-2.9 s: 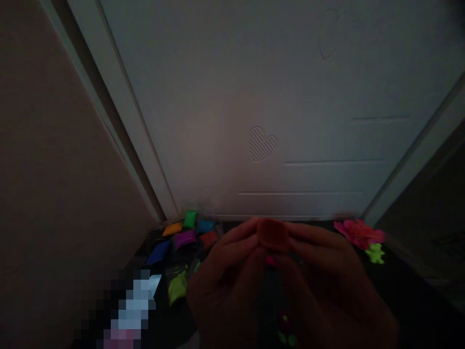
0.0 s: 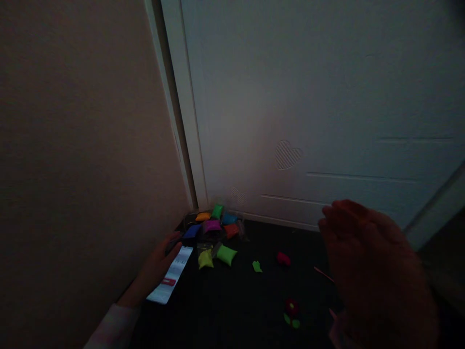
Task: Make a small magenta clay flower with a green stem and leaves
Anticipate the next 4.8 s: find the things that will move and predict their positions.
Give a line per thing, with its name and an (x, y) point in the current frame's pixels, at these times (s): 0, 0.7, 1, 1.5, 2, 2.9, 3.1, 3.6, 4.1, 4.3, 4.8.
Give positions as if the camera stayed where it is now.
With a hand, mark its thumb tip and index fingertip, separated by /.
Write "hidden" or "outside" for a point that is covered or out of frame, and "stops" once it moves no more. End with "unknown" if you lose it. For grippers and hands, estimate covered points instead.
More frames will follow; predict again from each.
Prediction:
small orange clay pot: (350, 210) (309, 223) (300, 220) (299, 230) (298, 227) (297, 222) stops
left hand: (183, 242)/(183, 233) (300, 232)/(301, 217) (293, 229)/(293, 212) (291, 235)/(289, 223) (289, 232)/(291, 220) (288, 225)/(292, 215) (296, 234)/(290, 211) (286, 226)/(289, 212) (289, 228)/(294, 218) (291, 229)/(294, 217) (289, 226)/(293, 214)
right hand: (344, 229)/(341, 214) (314, 233)/(314, 216) (306, 230)/(303, 216) (300, 241)/(301, 228) (302, 237)/(300, 224) (302, 229)/(304, 223) (301, 230)/(304, 222) (302, 227)/(300, 215) (303, 228)/(301, 220) stops

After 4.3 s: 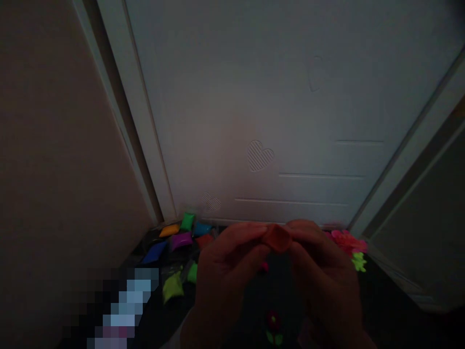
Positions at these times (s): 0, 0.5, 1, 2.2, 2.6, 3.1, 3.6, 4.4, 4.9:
small orange clay pot: (278, 238) (275, 236) (265, 238) (271, 242) (270, 242) (275, 243) (276, 247) (273, 245) (272, 244)
left hand: (268, 248)/(271, 233) (267, 246)/(270, 229) (257, 241)/(263, 230) (253, 246)/(263, 234) (253, 245)/(266, 235) (260, 248)/(275, 236) (258, 246)/(272, 239) (257, 248)/(268, 242) (254, 244)/(262, 242)
right hand: (284, 246)/(283, 235) (283, 245)/(279, 234) (273, 250)/(271, 232) (280, 254)/(273, 237) (279, 254)/(272, 237) (282, 251)/(275, 234) (282, 248)/(275, 235) (281, 251)/(274, 233) (280, 251)/(273, 234)

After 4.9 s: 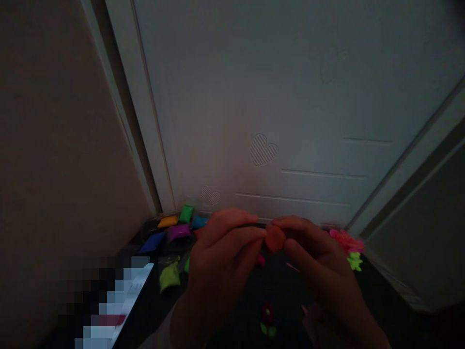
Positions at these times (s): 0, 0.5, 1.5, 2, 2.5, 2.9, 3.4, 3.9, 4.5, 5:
small orange clay pot: (274, 238) (282, 239) (263, 240) (247, 286) (253, 292) (253, 293) (254, 292) stops
magenta clay flower with green leaves: (268, 318) (268, 318) (268, 318) (270, 320) (273, 282) (257, 279) (257, 277) stops
left hand: (255, 237)/(264, 236) (249, 234)/(256, 223) (269, 258)/(255, 221) (254, 296)/(246, 277) (258, 306)/(251, 282) (259, 305)/(252, 283) stops
right hand: (282, 246)/(275, 228) (289, 255)/(292, 234) (285, 267)/(280, 239) (266, 307)/(267, 304) (273, 278)/(274, 267) (259, 277)/(259, 268) (259, 278)/(258, 266) (262, 273)/(262, 265) stops

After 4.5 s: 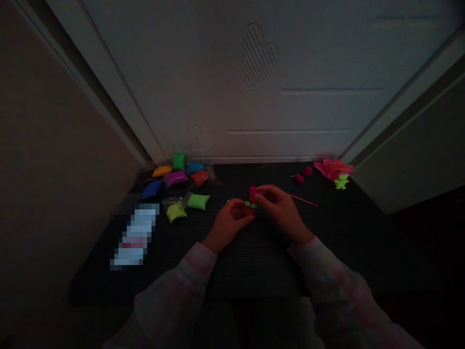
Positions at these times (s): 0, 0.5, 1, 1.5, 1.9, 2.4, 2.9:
magenta clay flower with green leaves: (252, 198) (253, 198) (254, 203) (254, 205) (248, 207) stops
left hand: (255, 219)/(247, 208) (255, 218)/(247, 208) (245, 217)/(245, 208) (242, 214)/(243, 203) (247, 214)/(247, 211) stops
right hand: (255, 196)/(255, 191) (255, 196)/(256, 191) (257, 195)/(255, 193) (256, 196)/(251, 193) (251, 203)/(250, 199) (247, 208)/(247, 201) (246, 209)/(246, 202)

